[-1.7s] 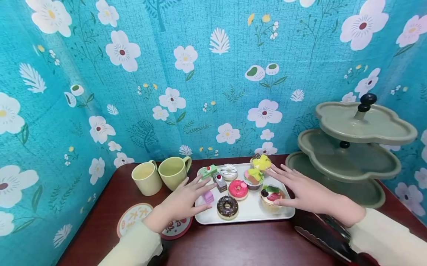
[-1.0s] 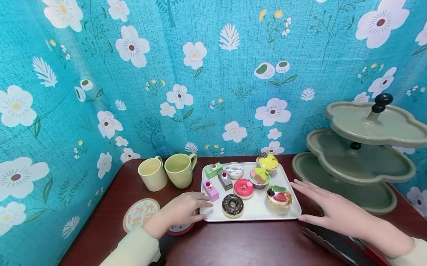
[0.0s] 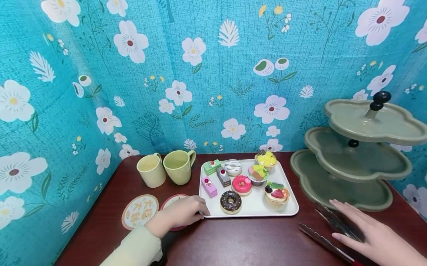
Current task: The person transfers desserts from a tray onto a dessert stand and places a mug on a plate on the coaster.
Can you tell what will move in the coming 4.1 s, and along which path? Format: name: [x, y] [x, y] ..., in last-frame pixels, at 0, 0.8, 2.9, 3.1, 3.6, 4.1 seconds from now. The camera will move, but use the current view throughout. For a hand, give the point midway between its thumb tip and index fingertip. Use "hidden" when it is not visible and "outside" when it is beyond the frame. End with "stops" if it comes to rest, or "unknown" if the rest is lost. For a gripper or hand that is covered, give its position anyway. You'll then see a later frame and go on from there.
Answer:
metal tongs with red handles: [338, 239] [338, 239] [347, 242] [346, 233] [336, 220] [324, 214]
right hand: [334, 219] [360, 238] [363, 253] [361, 247] [352, 229] [336, 223]

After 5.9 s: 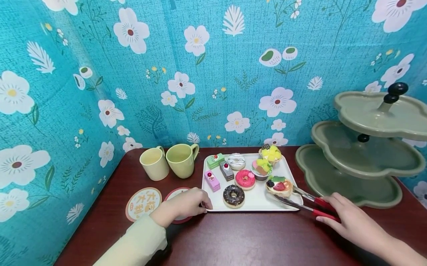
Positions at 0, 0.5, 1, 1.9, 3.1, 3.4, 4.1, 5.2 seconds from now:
metal tongs with red handles: [308, 203] [310, 202] [314, 203] [322, 194] [340, 181] stops
mixed berry fruit tart: [280, 188] [281, 187] [284, 188] [295, 175] [316, 161] stops
right hand: [323, 212] [325, 211] [329, 212] [338, 205] [353, 190] stops

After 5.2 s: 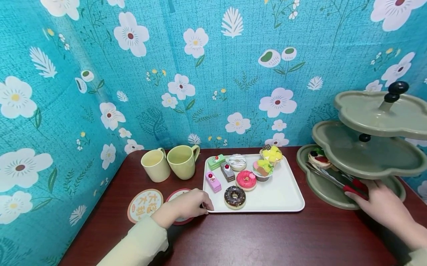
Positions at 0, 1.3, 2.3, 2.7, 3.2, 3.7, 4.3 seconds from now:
metal tongs with red handles: [342, 180] [354, 189] [360, 202] [356, 199] [348, 198] [331, 193] [311, 190]
right hand: [356, 188] [376, 197] [384, 211] [378, 208] [370, 209] [350, 201] [327, 199]

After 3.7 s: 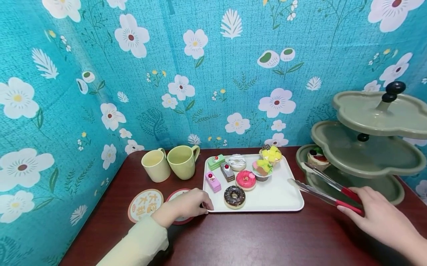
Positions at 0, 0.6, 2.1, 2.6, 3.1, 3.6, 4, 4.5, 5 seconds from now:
metal tongs with red handles: [330, 192] [311, 189] [289, 183] [287, 183] [287, 184] [291, 186] [295, 189] [304, 191] [319, 196]
cupcake with pink and green topping: [263, 169] [263, 169] [262, 168] [262, 169] [263, 169] [266, 171] [268, 172] [275, 174] [287, 175]
right hand: [349, 201] [326, 198] [308, 192] [304, 190] [305, 192] [309, 195] [312, 198] [321, 202] [336, 206]

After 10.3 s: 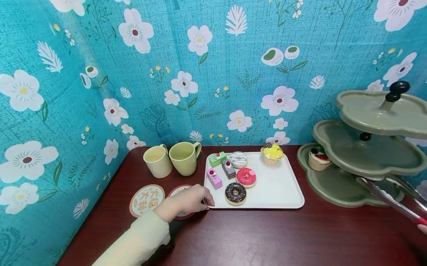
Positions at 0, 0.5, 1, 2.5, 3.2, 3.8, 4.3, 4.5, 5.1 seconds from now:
metal tongs with red handles: hidden hidden [364, 203] [300, 174] [291, 169] [290, 168] [287, 170] [287, 172] [290, 175]

